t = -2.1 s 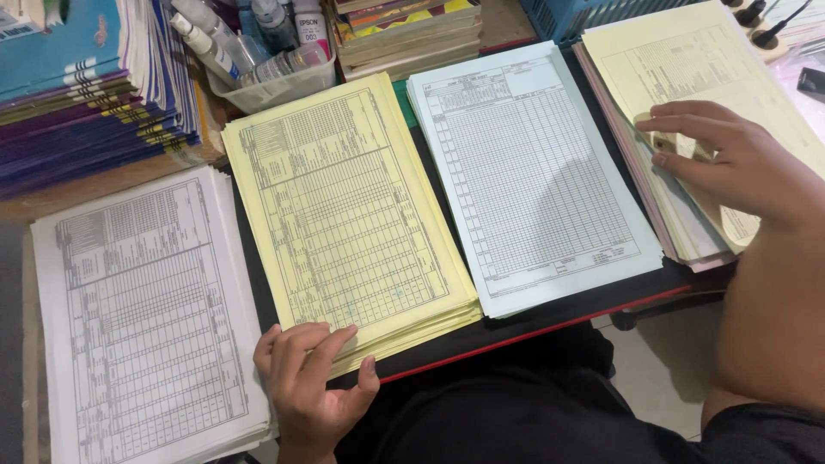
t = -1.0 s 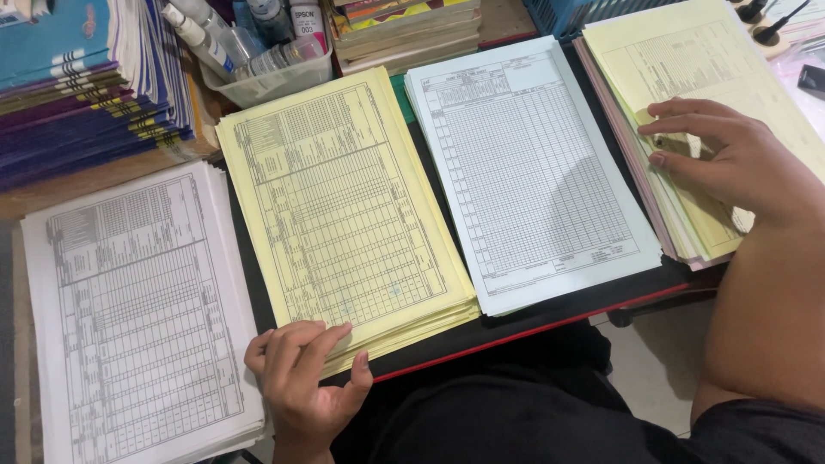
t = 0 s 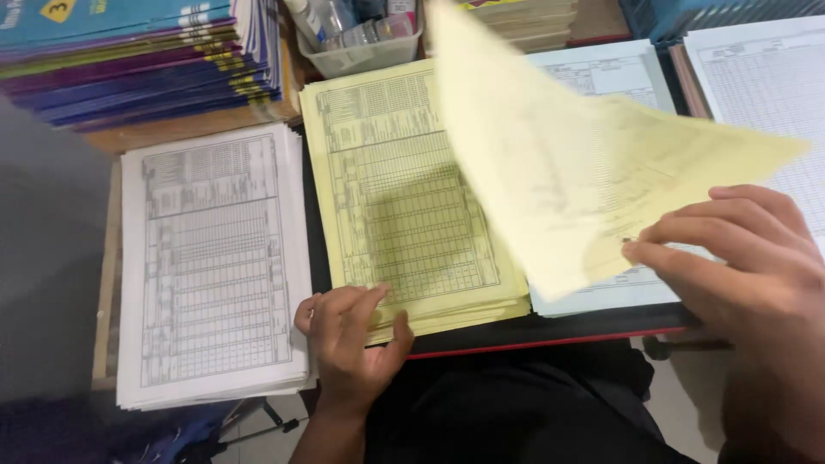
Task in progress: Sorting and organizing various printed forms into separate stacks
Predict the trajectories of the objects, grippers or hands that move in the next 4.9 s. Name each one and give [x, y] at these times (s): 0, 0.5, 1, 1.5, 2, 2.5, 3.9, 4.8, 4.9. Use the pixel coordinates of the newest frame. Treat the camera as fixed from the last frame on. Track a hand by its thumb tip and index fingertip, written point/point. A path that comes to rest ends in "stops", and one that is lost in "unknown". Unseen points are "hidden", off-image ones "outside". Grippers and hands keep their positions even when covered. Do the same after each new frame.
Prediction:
yellow form with emblem: [580, 161] [470, 231] [405, 200] [404, 211] [402, 202] [405, 202] [407, 188] stops
light blue grid form: [606, 77] [606, 77] [606, 77] [606, 77] [606, 77] [606, 77] [597, 210] [631, 257] [630, 250]
left hand: [399, 308]/[386, 290] [408, 341]/[412, 320] [389, 295]/[405, 286] [423, 331]/[416, 277] [392, 291]/[320, 246] [421, 312]/[334, 236] [431, 314]/[368, 263] [422, 309]/[373, 265] [419, 308]/[372, 262]
right hand: [654, 253]/[633, 254] [553, 224]/[557, 238] [546, 271]/[537, 251] [485, 342]/[459, 303] [476, 296]/[468, 265] [471, 295]/[469, 254] [475, 211]/[449, 142] [694, 425]/[622, 304] [682, 385]/[635, 303]

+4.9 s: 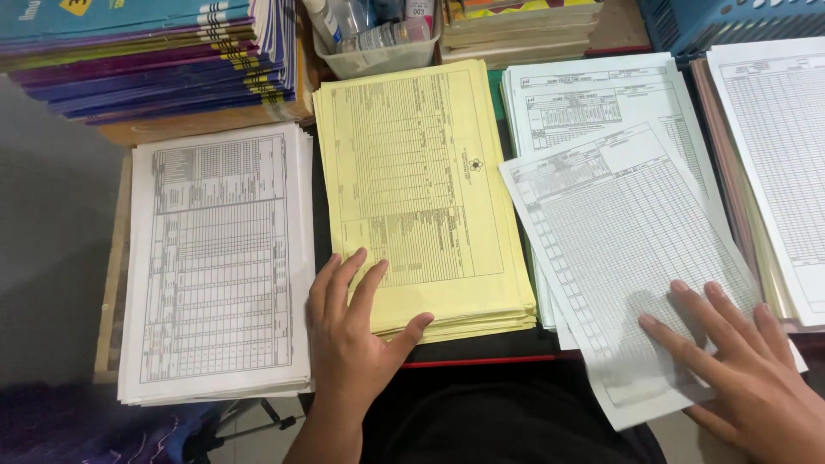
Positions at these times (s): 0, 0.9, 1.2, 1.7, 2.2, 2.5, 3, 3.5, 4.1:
light blue grid form: [644, 264] [621, 193] stops
light blue grid form: [784, 168] [784, 168] [784, 168] [784, 168] outside outside outside outside outside
right hand: [694, 405]/[649, 320] [586, 331]/[593, 255] [583, 330]/[588, 253] [759, 225]/[793, 171] [747, 197]/[770, 131] [756, 194]/[762, 140] [775, 188]/[753, 157] [772, 190]/[761, 157] [786, 183]/[781, 148]

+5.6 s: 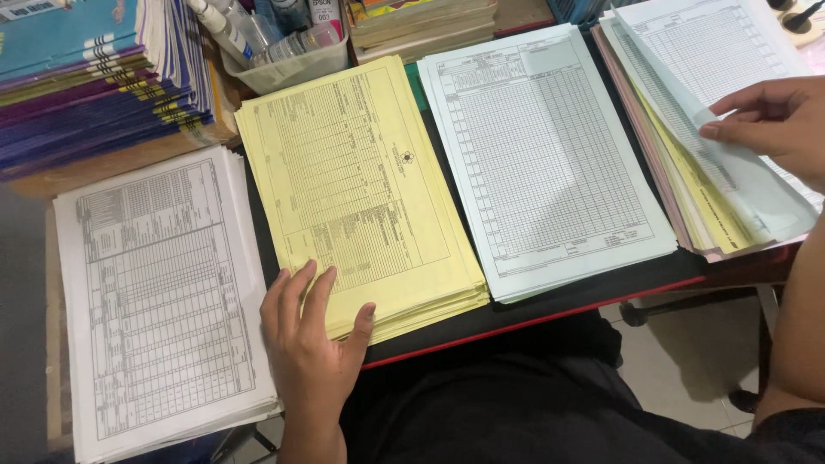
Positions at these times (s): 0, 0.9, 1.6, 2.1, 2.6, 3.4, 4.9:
light blue grid form: [735, 90] [533, 146] [540, 158] [534, 160] [512, 162] [502, 160] [502, 160]
white grid form: hidden [607, 95] [607, 95] [607, 95] [607, 95] [607, 95] [657, 57]
right hand: [704, 133]/[713, 111] [607, 148]/[611, 154] [614, 134]/[604, 89] [596, 146]/[575, 90] [478, 221]/[439, 201] [555, 189]/[545, 132] [727, 149]/[723, 130]

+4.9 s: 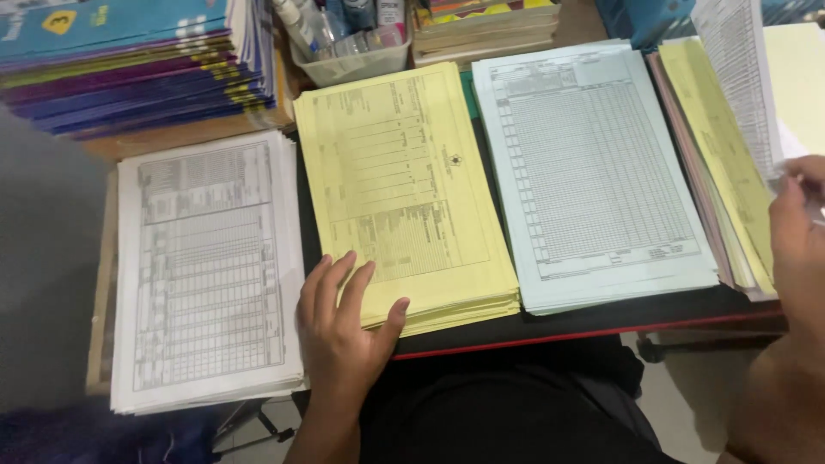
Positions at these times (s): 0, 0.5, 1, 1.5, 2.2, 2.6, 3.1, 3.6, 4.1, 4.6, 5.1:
white grid form: [745, 84] [421, 288] [430, 289] [157, 307] [189, 266] [190, 265] [188, 260] [203, 269] [209, 267] stops
yellow table form: [722, 168] [722, 168] [722, 168] [722, 168] [722, 168] [722, 168] [722, 168] [722, 168] [722, 168] [782, 137] [782, 135]
left hand: [404, 298]/[371, 269] [377, 326]/[325, 336] [358, 361]/[350, 356] [199, 397]/[187, 384] [173, 361]/[170, 356] [175, 361]/[174, 354] [174, 372]/[178, 357] [224, 380]/[208, 356] [392, 313]/[385, 306] [388, 303]/[384, 297] [393, 302]/[385, 296]
right hand: [788, 186]/[785, 166] [583, 342]/[539, 317] [578, 288]/[575, 301] [551, 264]/[540, 281] [537, 272]/[531, 286] [539, 262]/[533, 284] [542, 260]/[532, 283] [542, 276]/[533, 289] [713, 192]/[716, 175] [712, 192]/[748, 155] [725, 187]/[717, 157]

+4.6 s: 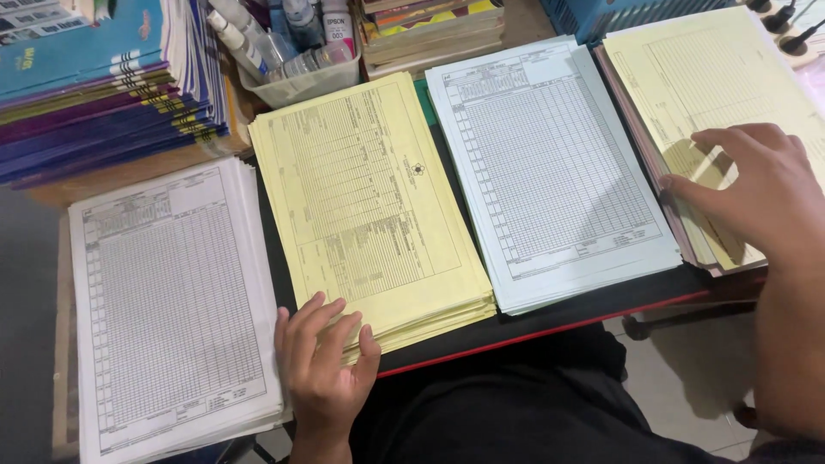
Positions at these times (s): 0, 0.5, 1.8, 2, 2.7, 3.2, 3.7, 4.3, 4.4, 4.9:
yellow table form: [722, 122] [721, 121] [720, 124] [722, 126] [749, 134] [750, 133] [718, 120] [565, 173] [562, 174] [551, 165]
left hand: [363, 327]/[358, 321] [367, 326]/[359, 320] [368, 328]/[360, 320] [367, 327]/[361, 321] [362, 324]/[363, 318] [365, 324]/[364, 317] [361, 327]/[359, 321] [363, 335]/[357, 330] [363, 336]/[358, 331] [380, 343]/[378, 342]
right hand: [665, 181]/[694, 141] [676, 175]/[666, 146] [680, 173]/[673, 148] [689, 182]/[689, 152] [733, 274]/[727, 238] [757, 258]/[743, 234] [786, 216]/[810, 207] [521, 273]/[516, 272] [518, 277]/[515, 277] [517, 298]/[510, 288]

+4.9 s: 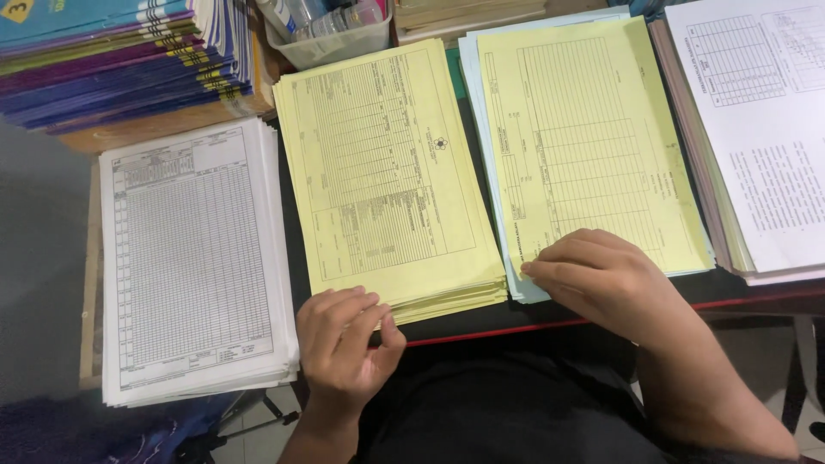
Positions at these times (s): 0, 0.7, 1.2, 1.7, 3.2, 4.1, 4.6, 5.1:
yellow table form: [586, 144] [589, 145] [588, 144] [590, 144] [374, 195] [385, 186] [375, 185] [375, 185]
light blue grid form: hidden hidden [542, 281] [550, 282] [573, 159] [573, 151] hidden hidden
left hand: [387, 313]/[386, 312] [518, 279]/[513, 283] [534, 259]/[524, 263] [537, 255]/[528, 267] [334, 290]/[361, 278] [296, 288]/[324, 259] [366, 315]/[377, 291] [455, 341]/[453, 310]
right hand: [533, 283]/[527, 272] [551, 284]/[540, 261] [558, 274]/[549, 259] [556, 282]/[546, 259] [531, 301]/[528, 261] [627, 237]/[610, 247] unknown

